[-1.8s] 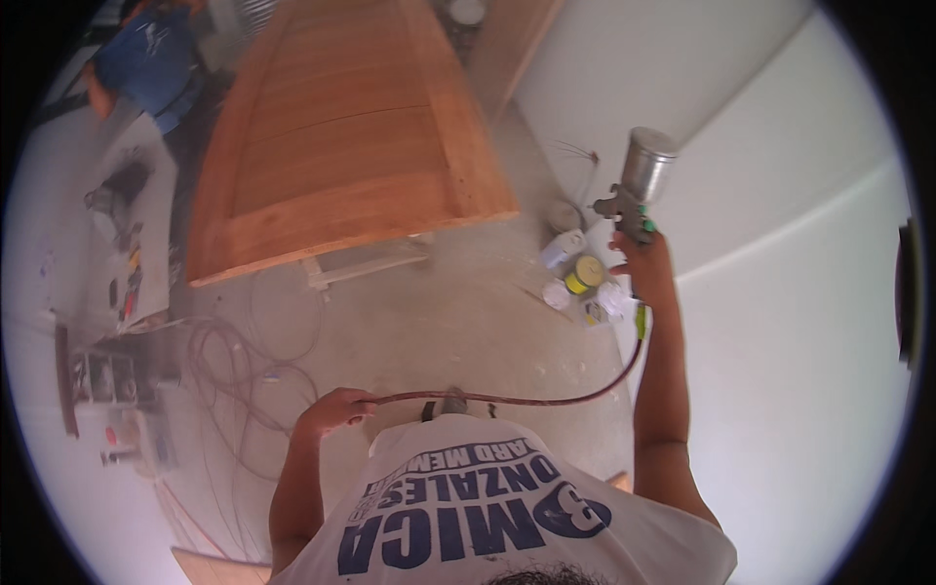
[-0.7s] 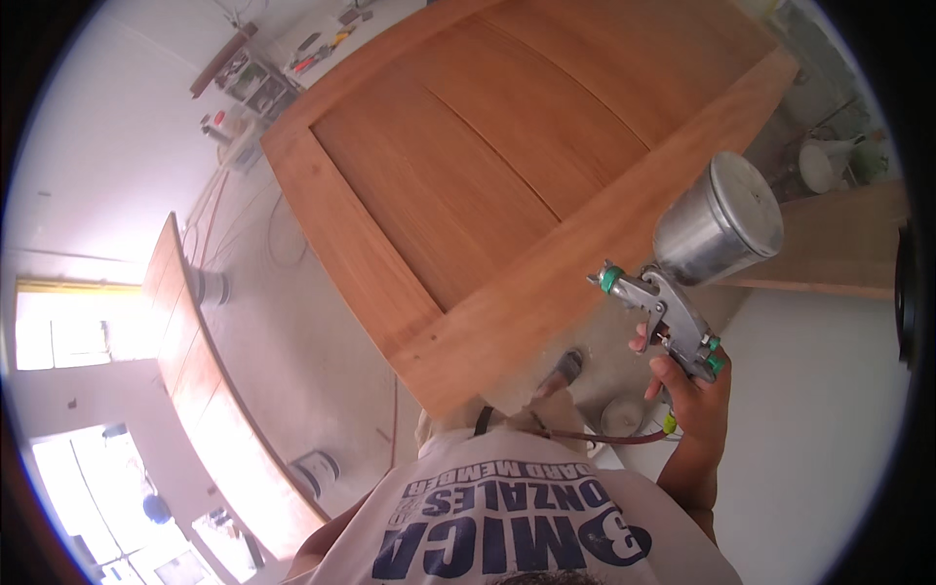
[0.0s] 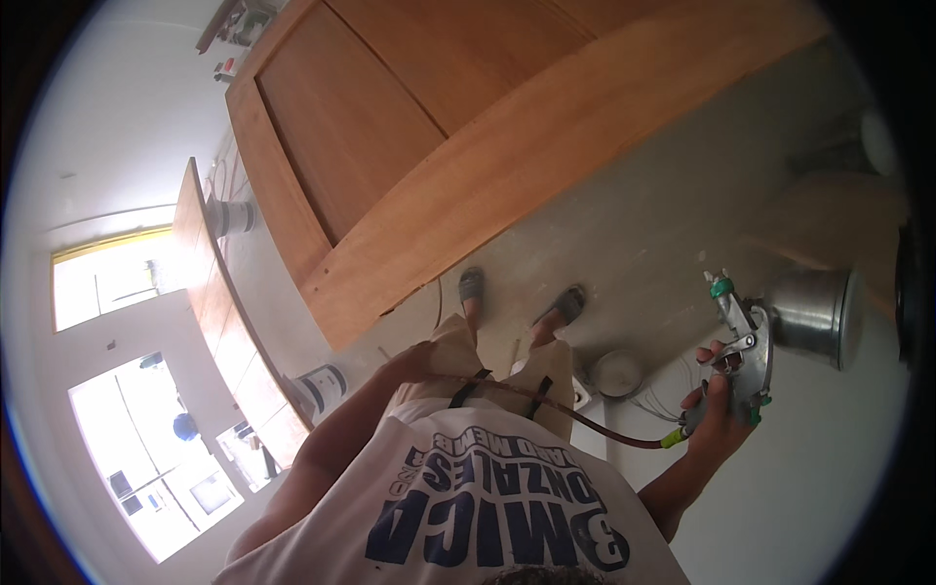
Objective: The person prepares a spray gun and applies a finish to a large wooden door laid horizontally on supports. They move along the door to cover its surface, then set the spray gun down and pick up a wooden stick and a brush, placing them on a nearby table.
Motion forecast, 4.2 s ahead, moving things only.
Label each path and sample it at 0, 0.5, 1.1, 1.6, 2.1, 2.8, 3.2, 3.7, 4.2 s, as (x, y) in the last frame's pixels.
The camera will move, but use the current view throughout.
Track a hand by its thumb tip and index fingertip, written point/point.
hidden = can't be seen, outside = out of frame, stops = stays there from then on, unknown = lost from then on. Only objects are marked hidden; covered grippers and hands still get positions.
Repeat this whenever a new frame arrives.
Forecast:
metal spray gun with cup: (758, 333) (625, 386) (297, 455) (247, 413) (243, 419) (236, 398) (250, 323) (320, 259) (344, 249)
red air hose: (578, 417) (503, 424) (263, 378) (231, 372) (224, 367) (216, 339) (244, 351) (354, 327) (310, 296)
left hand: (434, 367)/(440, 347) (560, 402)/(578, 393) (271, 449)/(264, 446) (250, 449)/(240, 446) (246, 451)/(237, 453) (236, 436)/(229, 433) (241, 340)/(239, 329) (374, 334)/(384, 324) (384, 322)/(396, 318)
right hand: (717, 374)/(728, 345) (584, 405)/(601, 390) (309, 468)/(321, 451) (263, 446)/(268, 434) (258, 449)/(264, 438) (251, 437)/(257, 425) (251, 353)/(251, 327) (315, 282)/(320, 263) (335, 269)/(342, 253)

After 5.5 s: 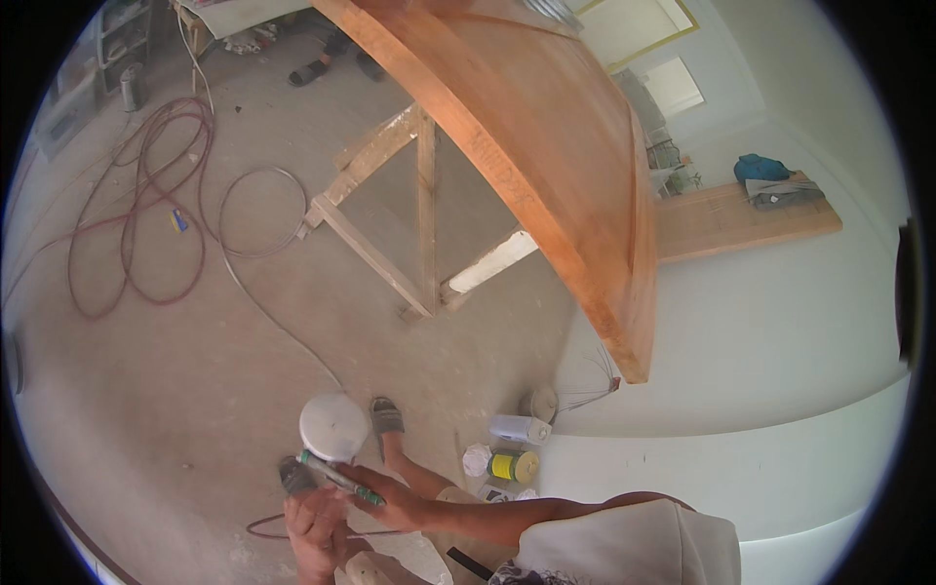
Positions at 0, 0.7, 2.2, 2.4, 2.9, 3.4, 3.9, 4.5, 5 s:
metal spray gun with cup: (335, 456) (340, 490) (641, 483) (643, 533) outside outside outside outside outside
red air hose: (263, 526) (394, 557) (541, 440) outside outside outside outside outside outside
left hand: (341, 514)/(344, 499) (383, 527)/(391, 507) (663, 539)/(680, 513) outside/(677, 567) outside outside outside outside outside
right hand: (351, 500)/(337, 463) (388, 521)/(362, 491) (616, 529)/(604, 513) (607, 559)/(600, 544) outside outside outside outside outside

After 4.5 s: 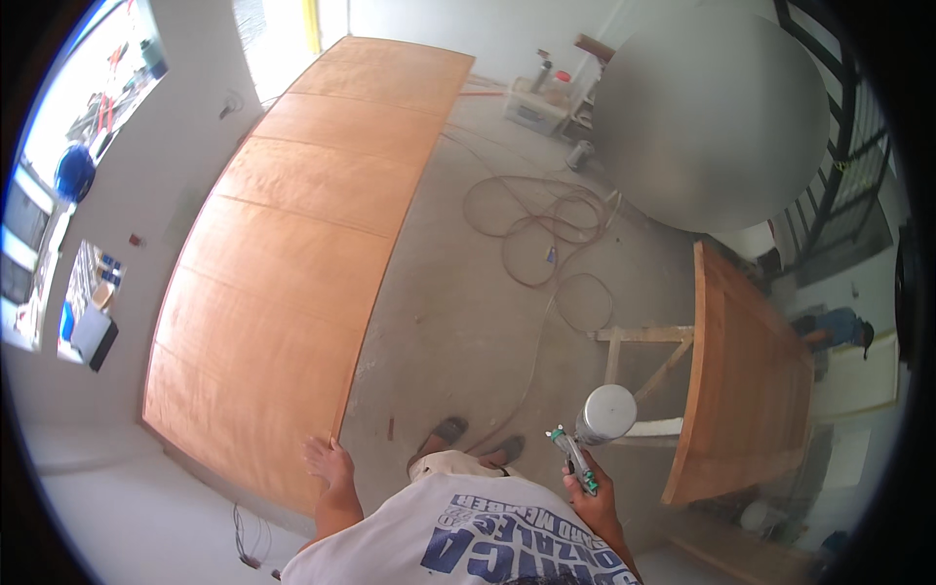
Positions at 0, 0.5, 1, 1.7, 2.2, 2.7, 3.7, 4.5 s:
metal spray gun with cup: (588, 436) (618, 442) outside outside outside (494, 559) (485, 549) (491, 547)
red air hose: (519, 402) (514, 458) (522, 574) (474, 557) (416, 485) (426, 443) (405, 438) (385, 428)
wooden stick: (486, 521) (486, 521) (486, 521) (486, 521) (486, 521) (486, 521) (486, 521) (501, 507)
left hand: (335, 442)/(311, 439) (409, 395)/(407, 383) (451, 399)/(448, 395) (531, 406)/(525, 405) (556, 416)/(550, 416) (426, 466)/(426, 465) (418, 539)/(426, 538) (493, 456)/(489, 449)
right hand: (569, 481)/(580, 452) (562, 479)/(579, 452) outside outside outside (476, 525)/(478, 530) (467, 529)/(467, 534) (499, 507)/(501, 508)

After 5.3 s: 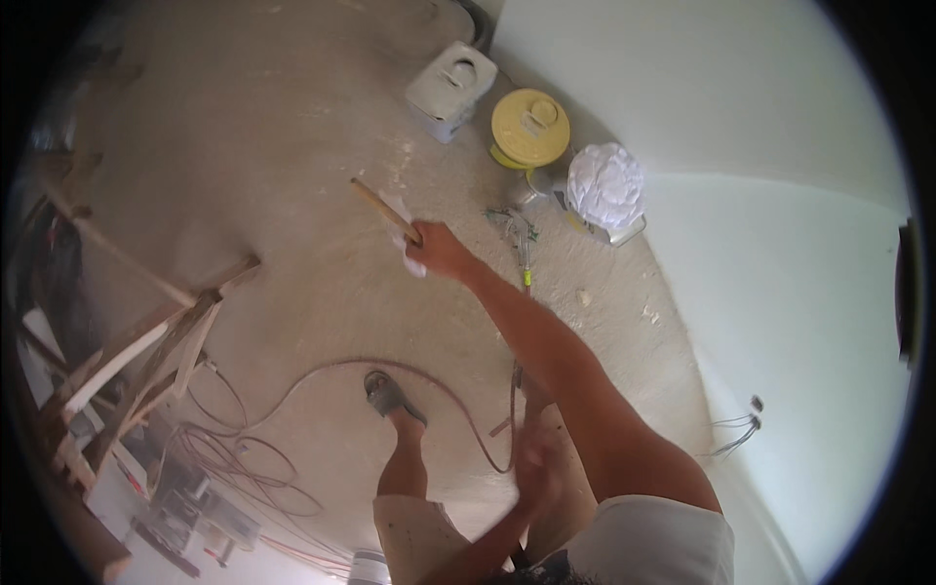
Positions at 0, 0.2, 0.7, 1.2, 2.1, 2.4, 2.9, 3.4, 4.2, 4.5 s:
wooden stick: (402, 227) (435, 351) (453, 541) (394, 456) (633, 357) (500, 397) (339, 540) outside (215, 546) (176, 522)
small round white rag: (409, 246) (405, 402) (382, 569) (334, 473) (539, 137) (539, 137) (539, 137) hidden hidden hidden
left hand: (449, 411)/(442, 399) (362, 424)/(365, 393) (344, 510)/(370, 486) (298, 435)/(324, 411) (483, 266)/(463, 259) (556, 417)/(570, 406) (326, 544)/(329, 533) outside (220, 555)/(223, 551) (186, 538)/(191, 535)
right hand: (412, 249)/(418, 243) (427, 388)/(424, 379) (413, 532)/(424, 550) (459, 534)/(465, 506) (672, 397)/(664, 378) (588, 434)/(567, 417) (353, 579)/(363, 566) outside (153, 505)/(153, 497) (137, 478)/(138, 472)

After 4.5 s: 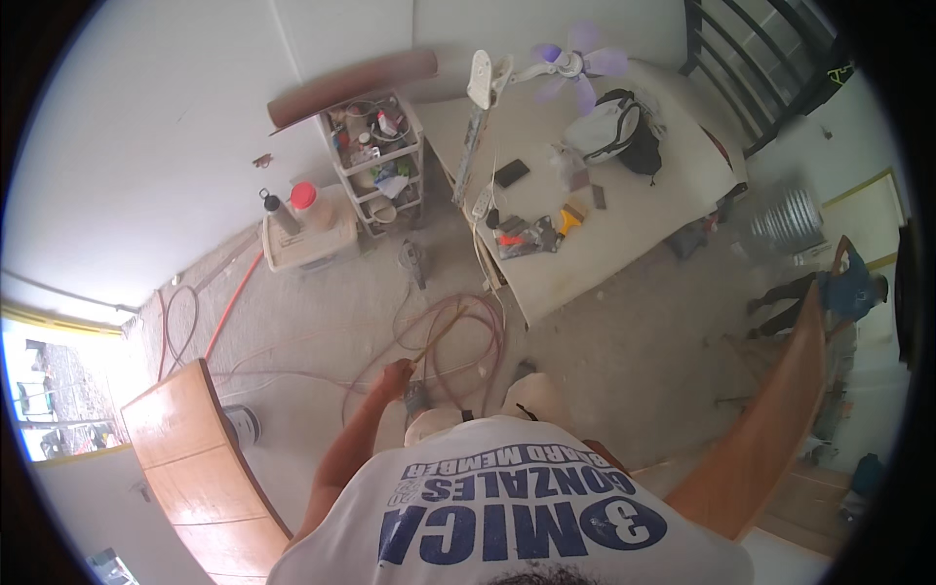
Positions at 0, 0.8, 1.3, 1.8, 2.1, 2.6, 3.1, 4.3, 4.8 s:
wooden stick: (434, 339) (527, 186) (561, 156) (539, 170) (530, 170) (539, 166) (555, 164) (560, 179) (561, 186)
translucent white plastic bag: (569, 165) (556, 179) (566, 174) (559, 178) (560, 180) (563, 170) (568, 173) stops
reddish-brown sandpaper piece: hidden hidden hidden hidden hidden hidden (584, 192) (587, 201) (590, 211)
left hand: (414, 368)/(411, 370) (539, 218)/(531, 217) (571, 179)/(567, 179) (564, 190)/(561, 188) (556, 194)/(553, 193) (559, 176)/(557, 178) (573, 181)/(568, 186) (581, 191)/(576, 198) (583, 202)/(579, 206)
right hand: (576, 453)/(575, 450) (564, 161)/(561, 160) (587, 192)/(586, 193) (572, 192)/(571, 191) (573, 178)/(570, 179) (582, 175)/(580, 173) (595, 179)/(596, 174) (582, 192)/(579, 195) (589, 204)/(585, 208)

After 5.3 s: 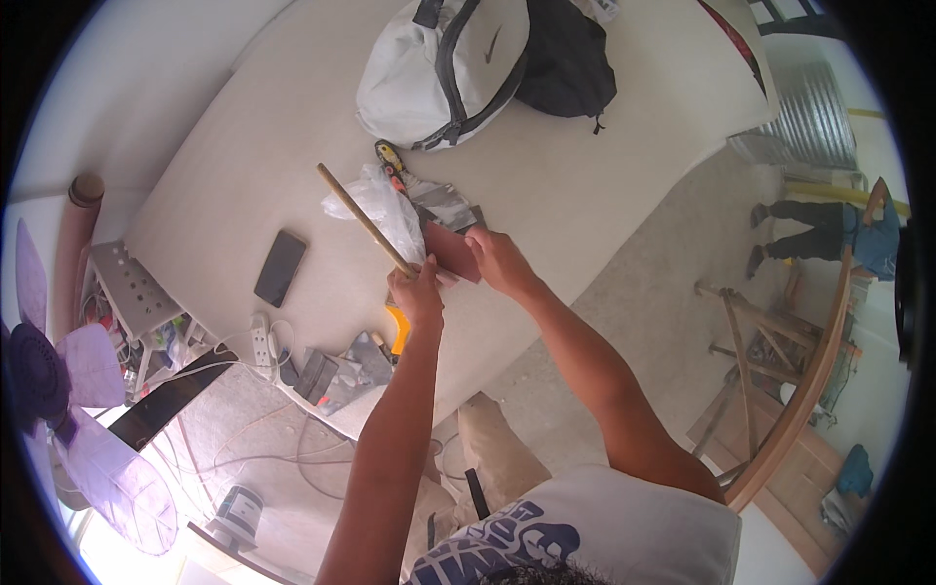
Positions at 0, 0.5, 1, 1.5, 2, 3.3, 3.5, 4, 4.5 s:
wooden stick: (373, 230) (374, 282) (307, 501) outside outside outside outside outside outside
reddish-brown sandpaper piece: (452, 252) (442, 329) (364, 483) (244, 573) outside outside outside outside hidden
left hand: (433, 259)/(420, 271) (407, 342)/(425, 341) (337, 537)/(344, 512) outside outside outside outside outside outside
right hand: (471, 245)/(474, 248) (476, 318)/(473, 311) (361, 500)/(355, 482) outside/(243, 561) outside outside outside outside unknown

